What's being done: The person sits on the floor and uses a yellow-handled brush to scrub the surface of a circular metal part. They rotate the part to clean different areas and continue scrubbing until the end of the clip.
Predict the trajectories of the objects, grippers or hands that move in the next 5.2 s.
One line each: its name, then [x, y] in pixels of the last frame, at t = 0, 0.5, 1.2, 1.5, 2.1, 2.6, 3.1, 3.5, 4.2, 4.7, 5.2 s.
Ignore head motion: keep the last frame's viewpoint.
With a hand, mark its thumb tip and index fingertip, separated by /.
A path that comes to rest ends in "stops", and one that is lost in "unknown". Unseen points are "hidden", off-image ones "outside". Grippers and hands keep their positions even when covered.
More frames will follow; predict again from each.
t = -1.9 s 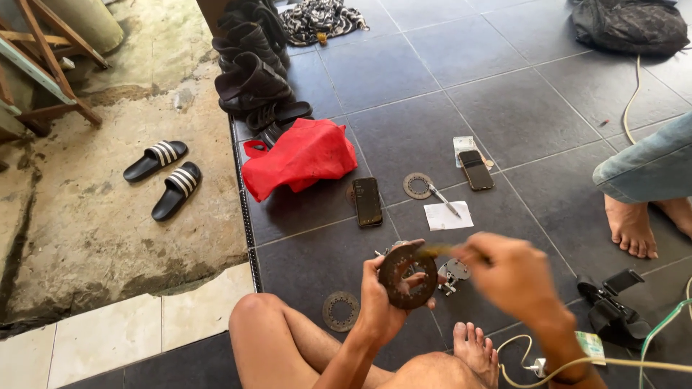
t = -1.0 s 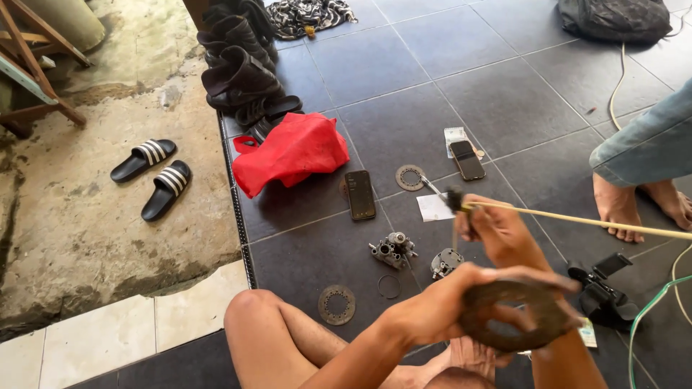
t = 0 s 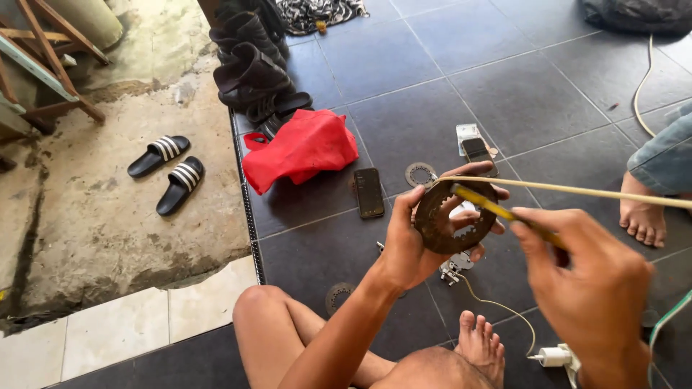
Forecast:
dark circular metal plate: [455, 215] [461, 218] [466, 213] [465, 213] [472, 209] [455, 205] [455, 203] [462, 200] [463, 203] [465, 208] [460, 224]
yellow-handled brush: [501, 212] [502, 218] [489, 217] [477, 227] [507, 218] [482, 222] [481, 224] [501, 210] [505, 207] [506, 211] [470, 239]
left hand: [429, 181]/[490, 162] [437, 191]/[499, 173] [438, 189]/[499, 165] [437, 187]/[498, 162] [442, 182]/[498, 156] [427, 182]/[478, 157] [420, 178]/[473, 157] [432, 175]/[483, 158] [436, 177]/[488, 159] [436, 178]/[490, 161] [440, 195]/[497, 187]
right hand: [522, 226]/[526, 217] [517, 230]/[522, 228] [509, 236]/[513, 229] [503, 243]/[507, 235] [511, 234]/[514, 231] [495, 232]/[498, 233] [492, 233]/[492, 235] [515, 221]/[512, 222] [519, 218]/[516, 219] [518, 221]/[515, 223] [491, 253]/[495, 244]

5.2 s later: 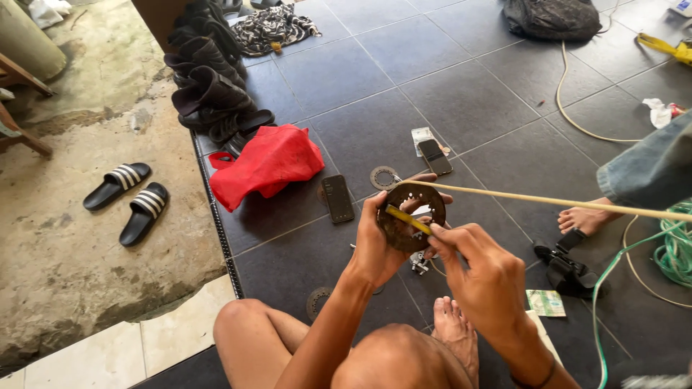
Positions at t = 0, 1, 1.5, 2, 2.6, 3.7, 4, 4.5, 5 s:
dark circular metal plate: [412, 216] [409, 270] [431, 303] [474, 322] [486, 332] [486, 305] [500, 317] [489, 320] [489, 322]
yellow-handled brush: [421, 227] [433, 260] [455, 277] [502, 301] [503, 321] [532, 284] [534, 298] [511, 313] [533, 297]
left hand: [391, 192]/[438, 181] [389, 245]/[435, 244] [408, 271]/[458, 270] [451, 290]/[504, 285] [465, 297]/[521, 305] [466, 275]/[507, 268] [479, 284]/[522, 287] [467, 293]/[493, 294] [468, 295]/[512, 290]
right hand: [439, 237]/[441, 229] [443, 282]/[446, 277] [463, 278]/[491, 278] [492, 312]/[522, 302] [495, 321]/[525, 311] [522, 289]/[539, 287] [513, 304]/[541, 301] [496, 319]/[522, 312] [507, 309]/[526, 305]

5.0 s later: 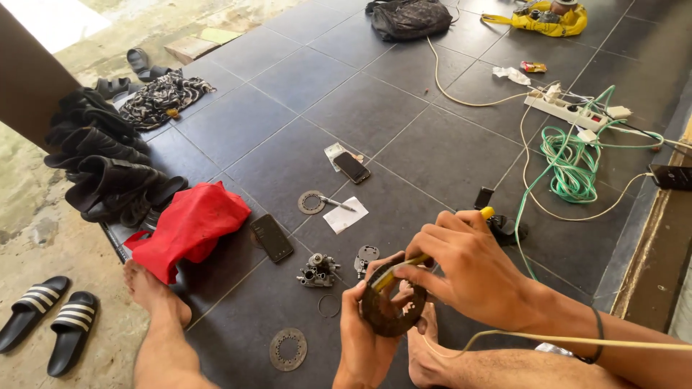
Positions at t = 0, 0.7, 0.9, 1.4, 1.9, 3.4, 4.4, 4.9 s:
dark circular metal plate: [394, 298] [414, 267] [419, 262] [416, 271] [399, 279] [386, 285] [395, 281] [396, 283]
yellow-handled brush: [414, 261] [434, 261] [444, 243] [451, 235] [420, 253] [395, 269] [411, 240] [412, 236]
left hand: [368, 281]/[405, 262] [390, 253]/[425, 234] [390, 249]/[426, 229] [385, 257]/[420, 238] [367, 259]/[400, 240] [357, 269]/[384, 257] [364, 265]/[386, 254] [364, 266]/[390, 252]
right hand: [395, 281]/[413, 271] [417, 271]/[438, 263] [424, 255]/[446, 251] [417, 252]/[443, 245] [400, 265]/[426, 253] [377, 283]/[402, 266] [388, 264]/[408, 246] [385, 266]/[413, 253]

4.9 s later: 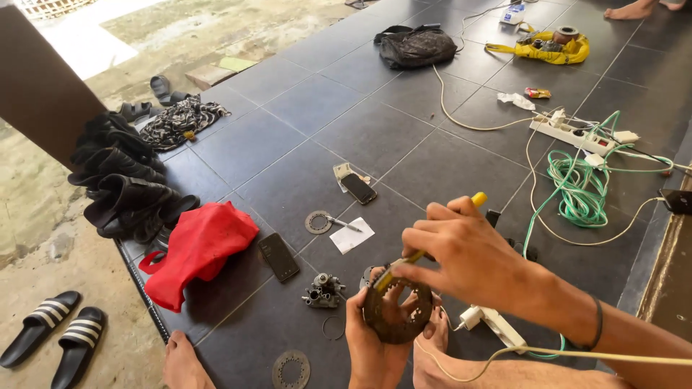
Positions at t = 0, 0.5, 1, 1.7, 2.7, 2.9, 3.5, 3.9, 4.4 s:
yellow-handled brush: [413, 257] [418, 259] [408, 277] [415, 266] [418, 264] [411, 288] [417, 259] [411, 276] [417, 262]
left hand: [366, 288]/[392, 274] [371, 287]/[397, 275] [368, 288]/[392, 277] [372, 288]/[393, 279] [382, 284]/[408, 277] [381, 284]/[411, 283] [380, 283]/[407, 280] stops
right hand: [386, 287]/[414, 274] [393, 286]/[421, 272] [389, 295]/[417, 280] [393, 286]/[420, 273] [397, 290]/[423, 274] [395, 301]/[411, 282] [394, 286]/[422, 271] [392, 290]/[415, 273] [397, 282]/[423, 269]

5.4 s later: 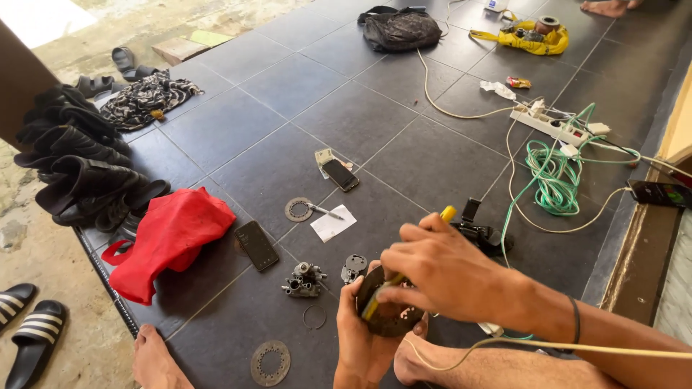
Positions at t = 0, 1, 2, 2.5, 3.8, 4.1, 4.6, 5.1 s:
yellow-handled brush: [396, 280] [410, 251] [398, 281] [405, 258] [399, 276] [396, 279] [401, 263] [397, 270]
right hand: [379, 295]/[402, 277] [386, 275]/[413, 261] [381, 295]/[405, 275] [383, 279]/[410, 264] [381, 292]/[407, 272] [380, 297]/[405, 276] [382, 287]/[408, 268] [379, 294]/[406, 273]

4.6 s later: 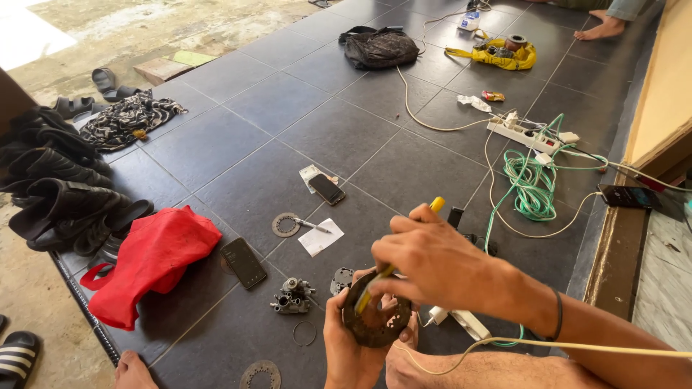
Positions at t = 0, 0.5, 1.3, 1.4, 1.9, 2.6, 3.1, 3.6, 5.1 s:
yellow-handled brush: [386, 271] [383, 278] [392, 257] [380, 287] [389, 258] [380, 288] [381, 267] [378, 287] [386, 267]
right hand: [369, 296]/[393, 277] [366, 303]/[392, 282] [368, 282]/[395, 264] [365, 303]/[390, 279] [367, 286]/[393, 267] [365, 303]/[388, 280] [366, 294]/[388, 271] [362, 301]/[388, 279] [368, 289]/[393, 271]

